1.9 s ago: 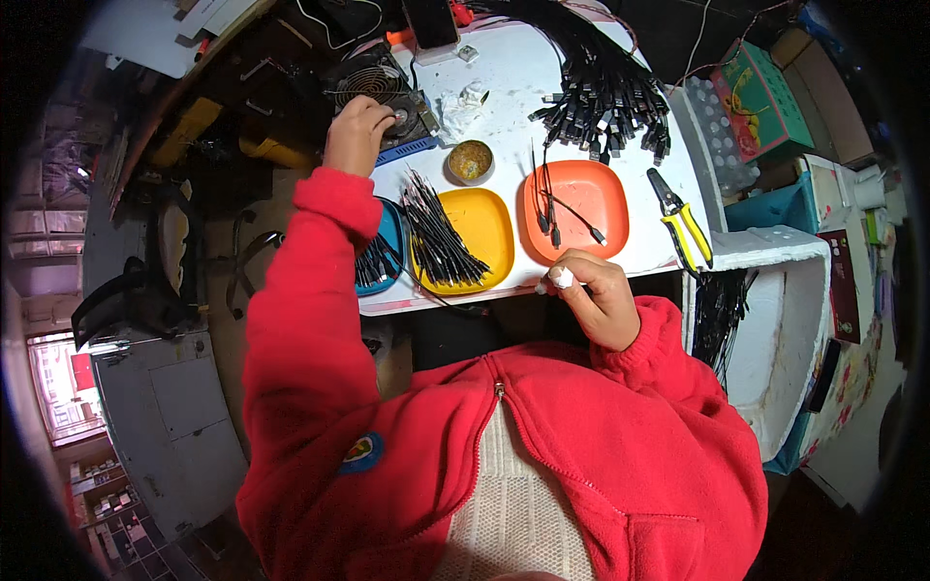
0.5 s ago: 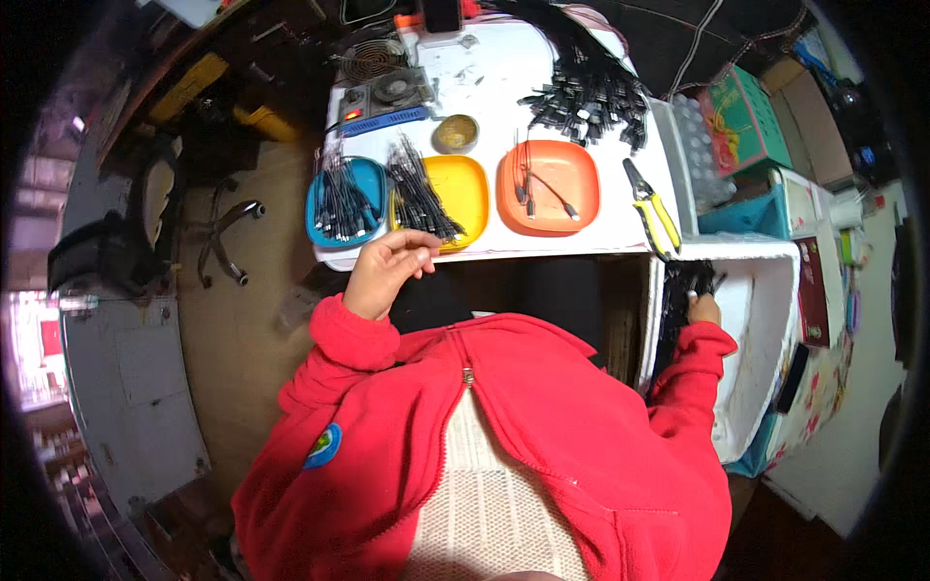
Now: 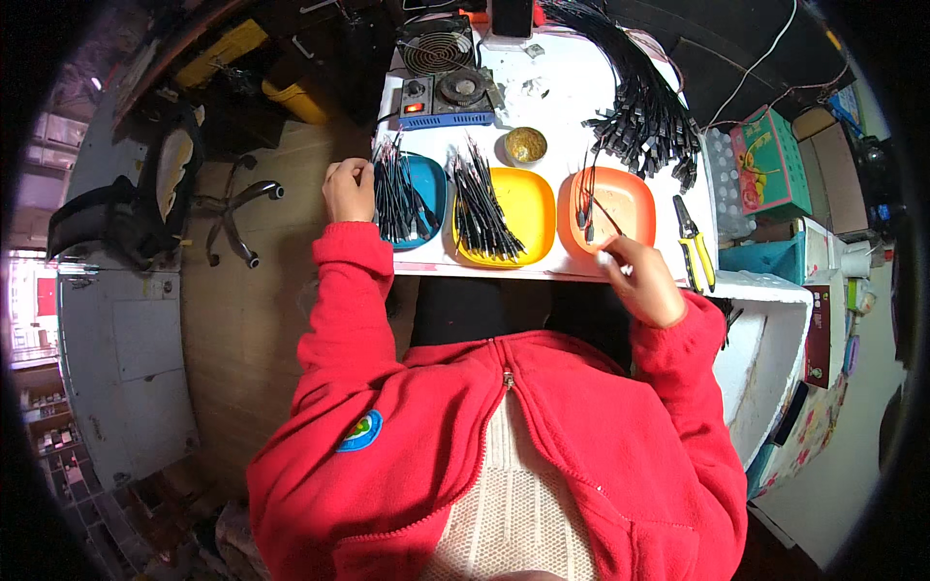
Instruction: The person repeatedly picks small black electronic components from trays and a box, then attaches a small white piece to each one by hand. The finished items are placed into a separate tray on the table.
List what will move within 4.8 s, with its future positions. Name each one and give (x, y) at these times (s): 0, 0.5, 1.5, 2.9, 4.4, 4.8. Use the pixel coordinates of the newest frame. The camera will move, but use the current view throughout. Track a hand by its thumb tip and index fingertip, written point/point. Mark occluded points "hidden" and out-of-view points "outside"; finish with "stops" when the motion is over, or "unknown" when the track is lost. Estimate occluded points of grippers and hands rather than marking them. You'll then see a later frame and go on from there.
short black connector cable: (378, 196) (376, 173) (424, 230) (525, 259) (533, 266) (522, 254)
short black connector cable: hidden (494, 203) (514, 255) (540, 250) (540, 265) (527, 255)
left hand: (367, 166)/(363, 165) (378, 167)/(373, 161) (413, 181)/(425, 177) (525, 249)/(534, 247) (540, 268)/(549, 256) (530, 241)/(539, 236)
right hand: (605, 256)/(608, 255) (493, 191)/(499, 191) (512, 241)/(521, 239) (570, 243)/(559, 231) (569, 241)/(557, 246) (585, 186)/(586, 194)

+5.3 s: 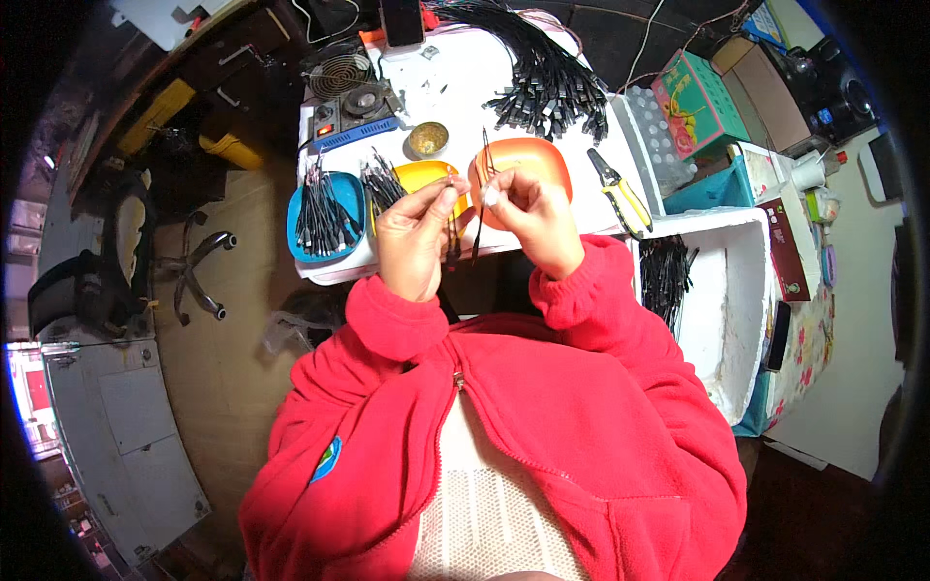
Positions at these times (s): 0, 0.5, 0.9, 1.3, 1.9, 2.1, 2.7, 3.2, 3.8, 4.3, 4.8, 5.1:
short black connector cable: (449, 229) (452, 236) (458, 232) (465, 238) (471, 239) (479, 239) (448, 223) (452, 224) (450, 226) (414, 187) (441, 253) (455, 241)
short black connector cable: (455, 232) (455, 239) (461, 232) (468, 238) (474, 239) (482, 239) (451, 223) (455, 224) (454, 230) (418, 186) (444, 253) (458, 240)
short black connector cable: (480, 225) (467, 225) (468, 225) (474, 235) (480, 237) (487, 234) (452, 213) (457, 217) (456, 235) (421, 195) (450, 267) (463, 250)
long black USB cable: hidden hidden hidden hidden hidden hidden (540, 56) (555, 57) (542, 76) (428, 270) (458, 237) (470, 243)
left hand: (447, 194)/(454, 179) (456, 208)/(465, 200) (458, 215)/(470, 208) (464, 223)/(479, 217) (471, 236)/(485, 229) (479, 238)/(486, 235) (451, 222)/(461, 222) (454, 222)/(465, 229) (444, 177)/(458, 180) (409, 157)/(427, 166) (429, 230)/(448, 231) (459, 235)/(464, 225)
right hand: (487, 194)/(485, 194) (484, 209)/(484, 202) (488, 201)/(486, 192) (494, 204)/(487, 195) (490, 214)/(471, 203) (492, 219)/(472, 210) (534, 68)/(547, 69) (551, 70)/(563, 69) (544, 82)/(555, 89) (460, 292)/(461, 280) (475, 215)/(471, 203) (477, 241)/(482, 227)

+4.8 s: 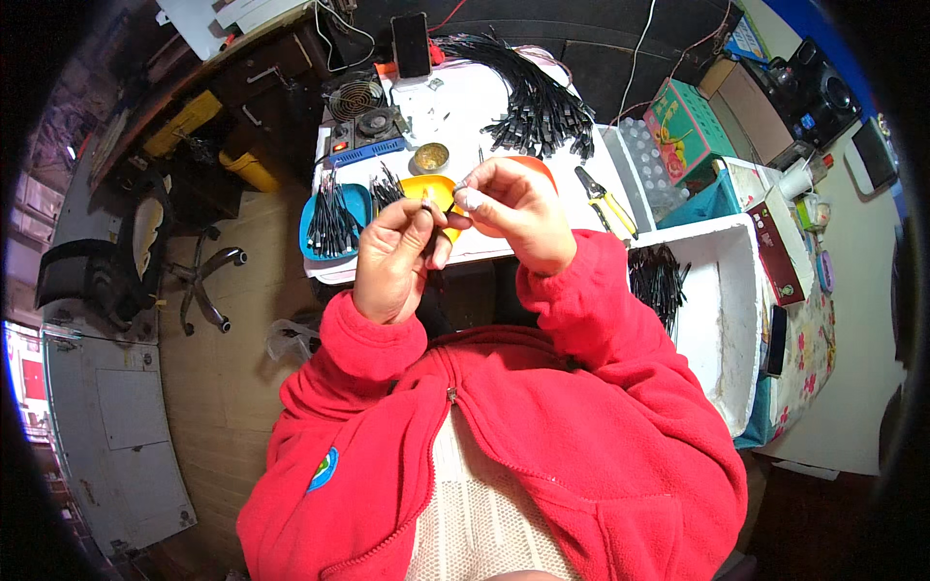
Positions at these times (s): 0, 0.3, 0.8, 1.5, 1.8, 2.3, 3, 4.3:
short black connector cable: (433, 232) (446, 225) (460, 244) (468, 256) (463, 256) (460, 278) (477, 276) (505, 289)
short black connector cable: (436, 232) (449, 225) (463, 244) (470, 256) (464, 256) (462, 278) (480, 276) (507, 288)
short black connector cable: (437, 232) (450, 222) (464, 241) (471, 253) (465, 255) (464, 275) (481, 275) (508, 287)
long black USB cable: (448, 218) (459, 228) (474, 249) (476, 262) (469, 266) (450, 284) (389, 277) (507, 292)
left hand: (423, 211)/(439, 214) (450, 220)/(454, 213) (457, 242)/(475, 242) (464, 254)/(477, 256) (463, 258)/(474, 261) (457, 280)/(467, 288) (470, 295)/(476, 273) (502, 304)/(502, 304)
right hand: (462, 198)/(460, 190) (465, 225)/(470, 214) (485, 236)/(491, 228) (478, 238)/(462, 229) (475, 236)/(483, 251) (515, 243)/(510, 236) (498, 277)/(497, 280) (519, 293)/(520, 288)

